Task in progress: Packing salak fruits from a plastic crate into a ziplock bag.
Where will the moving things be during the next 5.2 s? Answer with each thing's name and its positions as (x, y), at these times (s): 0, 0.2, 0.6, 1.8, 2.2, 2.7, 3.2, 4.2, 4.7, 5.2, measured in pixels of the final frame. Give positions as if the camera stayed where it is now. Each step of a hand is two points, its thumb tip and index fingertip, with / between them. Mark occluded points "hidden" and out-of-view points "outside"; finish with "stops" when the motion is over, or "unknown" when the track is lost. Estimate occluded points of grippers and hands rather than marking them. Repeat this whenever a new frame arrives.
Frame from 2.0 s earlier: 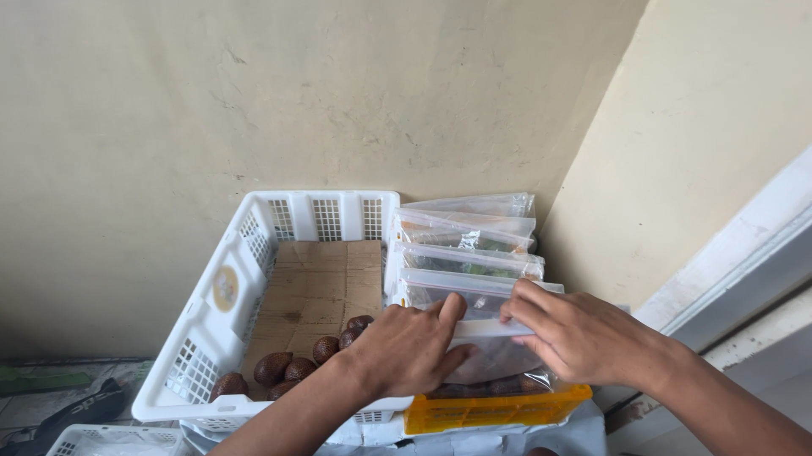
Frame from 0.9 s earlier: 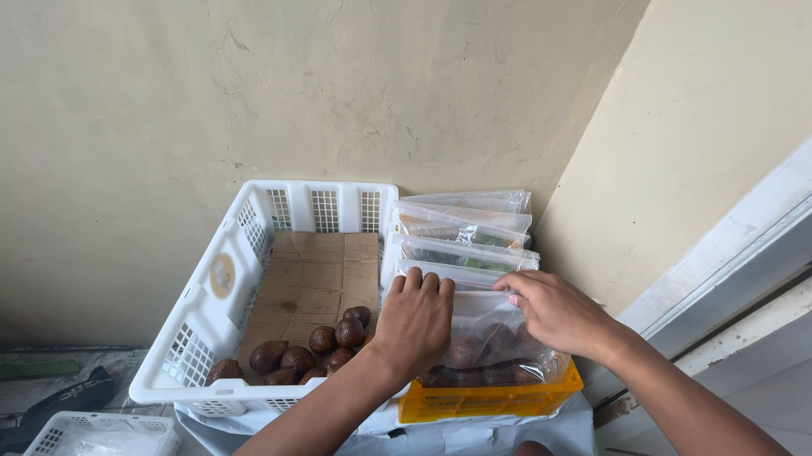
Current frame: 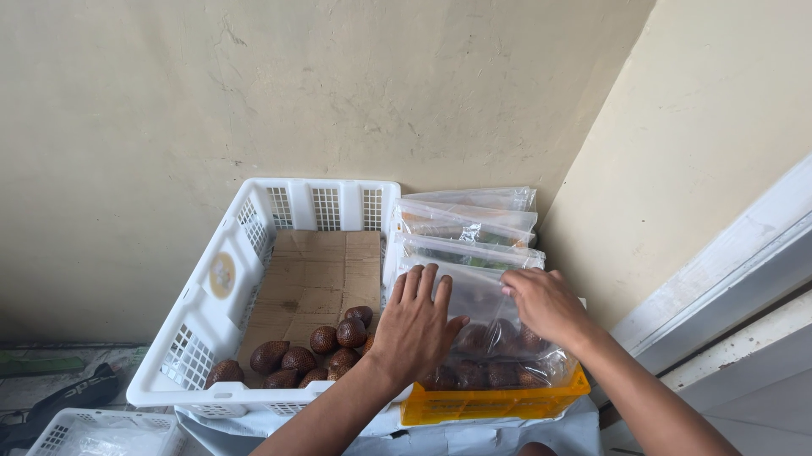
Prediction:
ziplock bag full of salak: (490, 322) (484, 308) (477, 301) (478, 321) (485, 322) (472, 336) (476, 337) (485, 331) stops
clear ziplock bag with red seal line: (472, 199) (472, 199) (472, 199) (472, 199) (472, 199) (472, 199) (472, 199) (472, 199) (466, 201) (483, 147)
left hand: (468, 316)/(444, 282) (457, 324)/(433, 292) (424, 318)/(422, 293) (423, 337)/(415, 347) (435, 356)/(433, 348) (451, 353)/(430, 338) (481, 330)/(458, 284) (441, 259)/(430, 257) (432, 260)/(421, 259) (421, 254)/(415, 244)
right hand: (511, 288)/(509, 298) (504, 275)/(500, 278) (506, 281)/(489, 273) (507, 289)/(499, 285) (511, 290)/(502, 288) (504, 288)/(496, 267) (491, 319)/(497, 286) (494, 193)/(490, 193) (474, 194)/(462, 198) (499, 133)/(497, 128)

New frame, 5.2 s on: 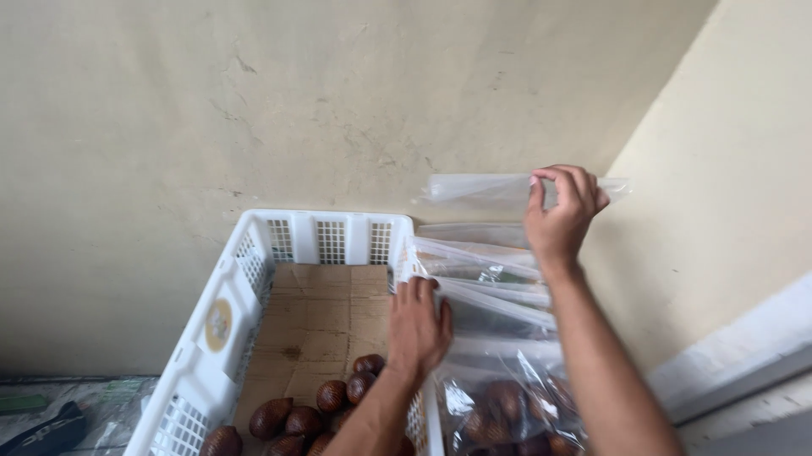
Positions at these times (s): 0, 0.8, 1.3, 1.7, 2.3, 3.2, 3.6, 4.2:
clear ziplock bag with red seal line: (518, 193) (265, 316) (286, 323) (280, 321) (294, 287) (335, 288) (323, 305) (323, 330)
left hand: (445, 304)/(438, 292) (237, 265)/(320, 257) (279, 271)/(310, 271) (268, 284)/(276, 292) (229, 297)/(220, 280) (325, 308)/(324, 304) (268, 294)/(277, 289) (252, 377)/(208, 392)
right hand: (535, 180)/(536, 175) (309, 341)/(322, 264) (291, 339)/(326, 294) (336, 325)/(335, 320) (361, 295)/(374, 312) (368, 287)/(356, 298) (361, 312)/(409, 276) (415, 288)/(413, 282)

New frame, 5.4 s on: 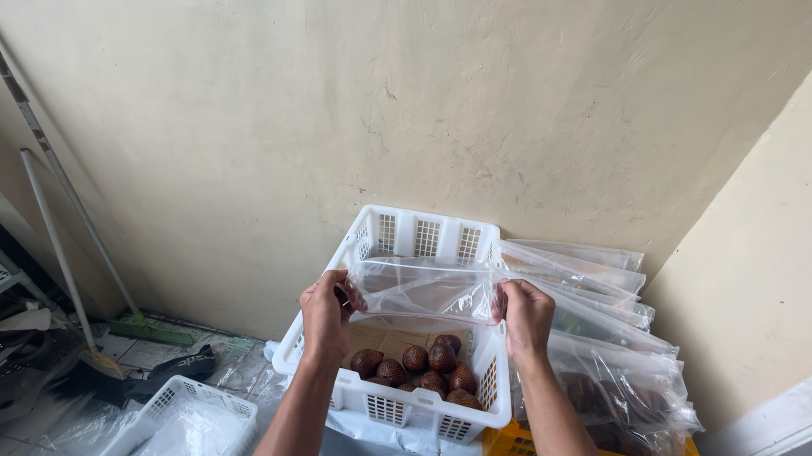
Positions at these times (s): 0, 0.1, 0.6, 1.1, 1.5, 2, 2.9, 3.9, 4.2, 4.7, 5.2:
clear ziplock bag with red seal line: (425, 290) (424, 293) (424, 287) (405, 290) (394, 291) (398, 306) (416, 316) (414, 311) (422, 318) (415, 327) (420, 316)
left hand: (345, 269)/(350, 288) (345, 273)/(346, 288) (343, 281)/(338, 282) (307, 278)/(321, 266) (306, 277)/(307, 272) (306, 291)/(307, 282) (314, 298)/(318, 299) (328, 312)/(319, 304) (331, 316)/(323, 310) (329, 322)/(329, 339) (331, 311)/(328, 301)
right hand: (503, 282)/(495, 295) (499, 281)/(491, 300) (520, 297)/(514, 284) (490, 310)/(490, 286) (471, 313)/(478, 303) (491, 317)/(484, 313) (512, 328)/(505, 319) (508, 325)/(503, 314) (519, 313)/(519, 291) (503, 319)/(499, 325) (507, 323)/(511, 296)

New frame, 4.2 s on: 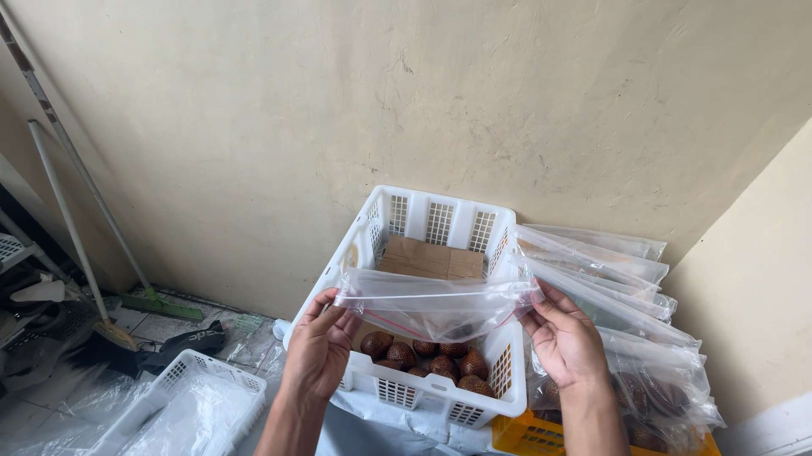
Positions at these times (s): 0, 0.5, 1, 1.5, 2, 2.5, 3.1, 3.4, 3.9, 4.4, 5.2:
clear ziplock bag with red seal line: (436, 305) (430, 314) (436, 304) (434, 294) (443, 299) (443, 323) (427, 295) (431, 290) (442, 306) (451, 306) (433, 286)
left hand: (343, 301)/(335, 294) (341, 307)/(342, 325) (344, 296)/(340, 286) (334, 290)/(328, 278) (347, 294)/(346, 279) (341, 300)/(343, 292) (330, 290)/(335, 281) (334, 301)/(330, 283) (358, 312)/(356, 340) (379, 309)/(378, 288) (347, 292)/(349, 275)
right hand: (537, 302)/(537, 279) (521, 308)/(516, 315) (526, 313)/(530, 285) (533, 310)/(536, 290) (542, 302)/(547, 282) (545, 306)/(547, 309) (528, 299)/(523, 287) (530, 307)/(537, 288) (535, 307)/(532, 309) (563, 298)/(554, 289) (511, 308)/(525, 285)

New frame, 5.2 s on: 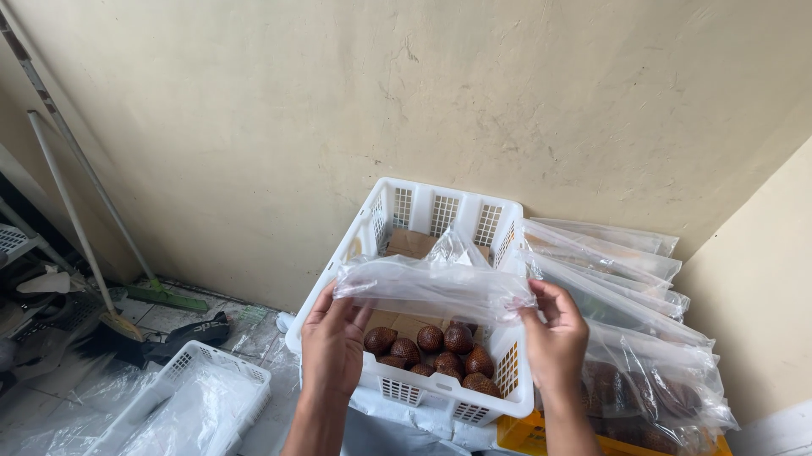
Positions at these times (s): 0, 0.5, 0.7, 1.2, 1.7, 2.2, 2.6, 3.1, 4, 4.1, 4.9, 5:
clear ziplock bag with red seal line: (436, 284) (442, 313) (428, 320) (431, 301) (440, 309) (450, 294) (454, 299) (461, 257) (417, 273) (418, 273) stops
left hand: (347, 290)/(349, 272) (360, 294)/(371, 300) (351, 303)/(352, 303) (356, 303)/(347, 289) (350, 291)/(346, 298) (417, 316)/(420, 301) (417, 313)/(422, 303) (414, 278)/(421, 268) (380, 267)/(374, 258) (380, 266)/(375, 260) (363, 275)/(368, 281) (366, 273)/(371, 278)
right hand: (517, 306)/(531, 283) (523, 306)/(521, 291) (519, 317)/(507, 316) (532, 311)/(528, 303) (539, 296)/(536, 275) (523, 283)/(517, 266) (513, 277)/(502, 253) (432, 287)/(416, 278) (437, 275)/(437, 276) (437, 271)/(436, 273) (397, 355)/(402, 343) (407, 357)/(409, 353)

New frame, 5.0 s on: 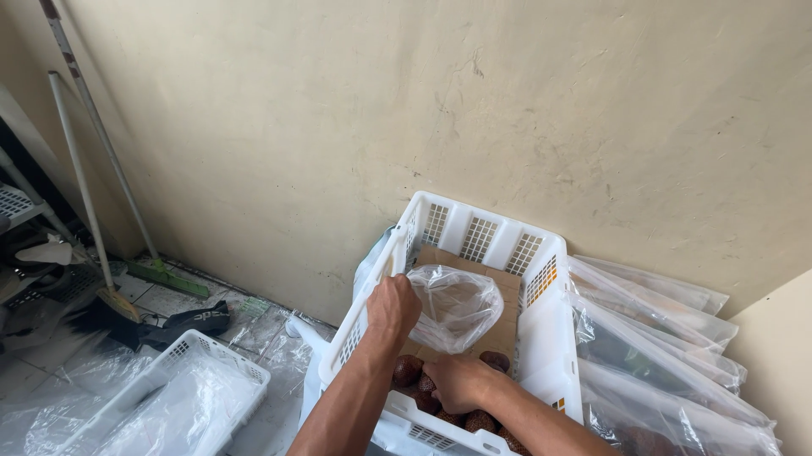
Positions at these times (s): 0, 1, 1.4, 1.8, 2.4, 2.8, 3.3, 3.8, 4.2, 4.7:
clear ziplock bag with red seal line: (453, 307) (468, 325) (468, 326) (470, 318) (474, 322) (470, 320) (457, 322) (460, 323) (461, 317) (463, 315)
oval brown salak fruit: (406, 370) (406, 370) (406, 370) (406, 370) (405, 374) (422, 370) (462, 322) (453, 330) stops
left hand: (400, 293)/(405, 300) (423, 307)/(418, 313) (421, 304)/(417, 309) (416, 293)/(412, 306) (420, 297)/(415, 308) (416, 294)/(413, 301) (419, 296)/(416, 301) (417, 296)/(417, 298) (413, 293)/(411, 295) (410, 288)/(407, 301)
right hand: (440, 392)/(441, 387) (442, 337)/(460, 321) (446, 331)/(434, 322) (403, 381)/(409, 376) (413, 385)/(398, 360) (420, 396)/(432, 368) (464, 345)/(475, 318) (468, 333)/(466, 320) (443, 355)/(446, 363) (434, 410)/(434, 385)

